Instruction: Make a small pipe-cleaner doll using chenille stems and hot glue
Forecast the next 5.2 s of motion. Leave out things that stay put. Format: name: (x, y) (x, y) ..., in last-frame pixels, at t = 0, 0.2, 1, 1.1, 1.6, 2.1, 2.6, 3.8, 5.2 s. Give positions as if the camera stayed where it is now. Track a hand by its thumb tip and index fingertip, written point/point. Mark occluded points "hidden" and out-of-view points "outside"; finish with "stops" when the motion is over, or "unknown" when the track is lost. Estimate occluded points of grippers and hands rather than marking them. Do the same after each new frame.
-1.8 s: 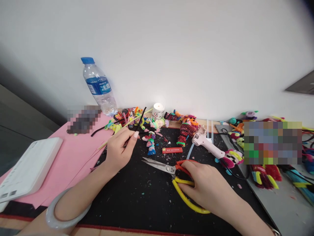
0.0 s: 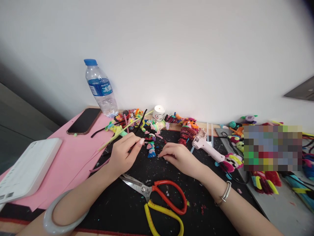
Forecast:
red lighter: (167, 154) (166, 154) (169, 152) (169, 145) (167, 143) stops
short black pipe cleaner: (146, 138) (149, 141) (153, 144) (154, 144) (153, 144) (152, 143) (152, 143) (161, 152) (164, 149)
left hand: (141, 141)/(142, 147) (144, 142)/(145, 149) (147, 145)/(147, 150) (147, 144)/(147, 150) (146, 144)/(147, 150) (146, 144)/(147, 150) (146, 144)/(147, 150) (154, 153)/(157, 155) (162, 150)/(163, 157)
right hand: (164, 155)/(159, 158) (167, 150)/(160, 153) (173, 152)/(168, 150) (173, 148)/(169, 146) (185, 156)/(183, 161) (194, 170)/(188, 177) (186, 163)/(183, 171) (168, 153)/(165, 156) (171, 149)/(166, 148)

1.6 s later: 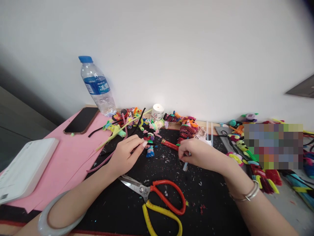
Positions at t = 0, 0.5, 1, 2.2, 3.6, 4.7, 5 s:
short black pipe cleaner: (151, 143) (150, 142) (150, 143) (159, 151) (163, 149) (165, 154) (164, 154)
left hand: (144, 143)/(145, 150) (144, 143)/(145, 149) (144, 143)/(145, 149) (152, 152)/(156, 155) (160, 149)/(161, 157) (164, 158)/(163, 169) (165, 158)/(162, 169)
right hand: (184, 156)/(182, 161) (193, 170)/(187, 177) (185, 163)/(181, 170) (166, 153)/(163, 156) (169, 148)/(164, 147) (166, 150)/(172, 160) (165, 152)/(171, 161)

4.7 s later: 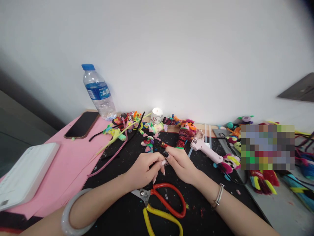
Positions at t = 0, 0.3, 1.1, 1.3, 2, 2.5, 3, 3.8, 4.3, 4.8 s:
red lighter: (165, 146) (165, 146) (165, 146) (165, 146) (165, 146) (165, 146) (165, 146) (165, 146) (169, 147) (174, 141)
short black pipe cleaner: (164, 157) (164, 157) (164, 156) (164, 156) (162, 153) (164, 155) (163, 159) (164, 158) (160, 147) (159, 146)
left hand: (164, 161)/(163, 172) (165, 161)/(162, 172) (164, 158)/(163, 165) (162, 157)/(162, 164) (161, 154)/(163, 157) (161, 156)/(162, 162) (161, 159)/(160, 167) (163, 158)/(163, 167) (157, 150)/(161, 151) (155, 150)/(158, 151)
right hand: (166, 153)/(172, 163) (164, 155)/(170, 164) (167, 153)/(170, 161) (167, 154)/(167, 160) (167, 154)/(166, 160) (167, 153)/(168, 160) (163, 155)/(165, 166) (166, 156)/(171, 165) (170, 147)/(168, 143) (178, 140)/(173, 138)

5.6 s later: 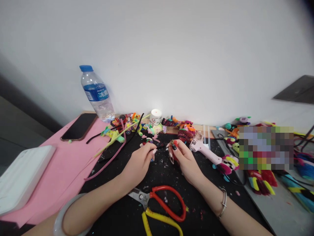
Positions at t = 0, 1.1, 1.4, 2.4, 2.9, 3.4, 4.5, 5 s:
red lighter: (173, 146) (172, 153) stops
left hand: (153, 151)/(157, 153) (156, 152)/(158, 156) (155, 152)/(155, 159) (153, 150)/(155, 156) (154, 151)/(156, 157) (155, 153)/(156, 158) (155, 152)/(155, 161) (155, 151)/(155, 164)
right hand: (174, 145)/(170, 149) (171, 144)/(173, 161) stops

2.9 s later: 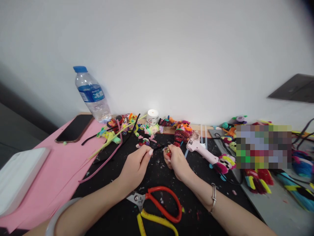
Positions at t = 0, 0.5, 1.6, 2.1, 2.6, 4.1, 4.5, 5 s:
left hand: (150, 152)/(151, 158) (150, 153)/(151, 159) (150, 153)/(151, 162) (150, 152)/(150, 164) (151, 152)/(150, 164) (150, 153)/(150, 165) (150, 153)/(150, 165) (151, 153)/(149, 162)

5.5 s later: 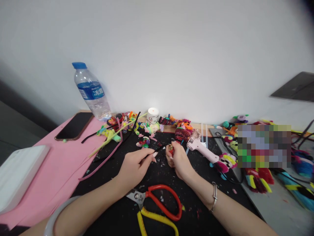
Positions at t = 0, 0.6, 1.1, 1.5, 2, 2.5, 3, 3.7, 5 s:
red lighter: (171, 150) (172, 150) (171, 152) (170, 153) (170, 153) (170, 153) (170, 153) (169, 153) (163, 144)
short black pipe cleaner: (157, 150) (159, 149) (159, 151) (158, 150) (159, 151) (159, 151) (160, 150) (159, 150) (151, 142)
left hand: (153, 155)/(156, 157) (152, 153)/(153, 161) (151, 153)/(148, 166) (151, 153)/(147, 165) (152, 153)/(151, 165) (152, 153)/(152, 164) (152, 154)/(152, 164) (153, 154)/(152, 164) (146, 149)/(150, 149)
right hand: (171, 142)/(171, 158) (171, 141)/(172, 158) (170, 143)/(171, 160) (169, 144)/(171, 161) (169, 143)/(172, 161) (169, 144)/(172, 161) (169, 145)/(171, 161) (169, 145)/(171, 161) (167, 147)/(162, 143)

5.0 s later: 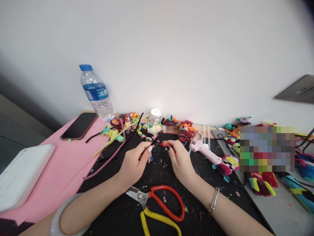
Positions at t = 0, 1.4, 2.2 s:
scissors with red and yellow handles: (145, 198) (146, 198) (190, 149)
red lighter: (166, 145) (164, 160) (164, 160)
right hand: (169, 148)/(164, 144) (169, 222)/(159, 201) (187, 156)/(189, 158)

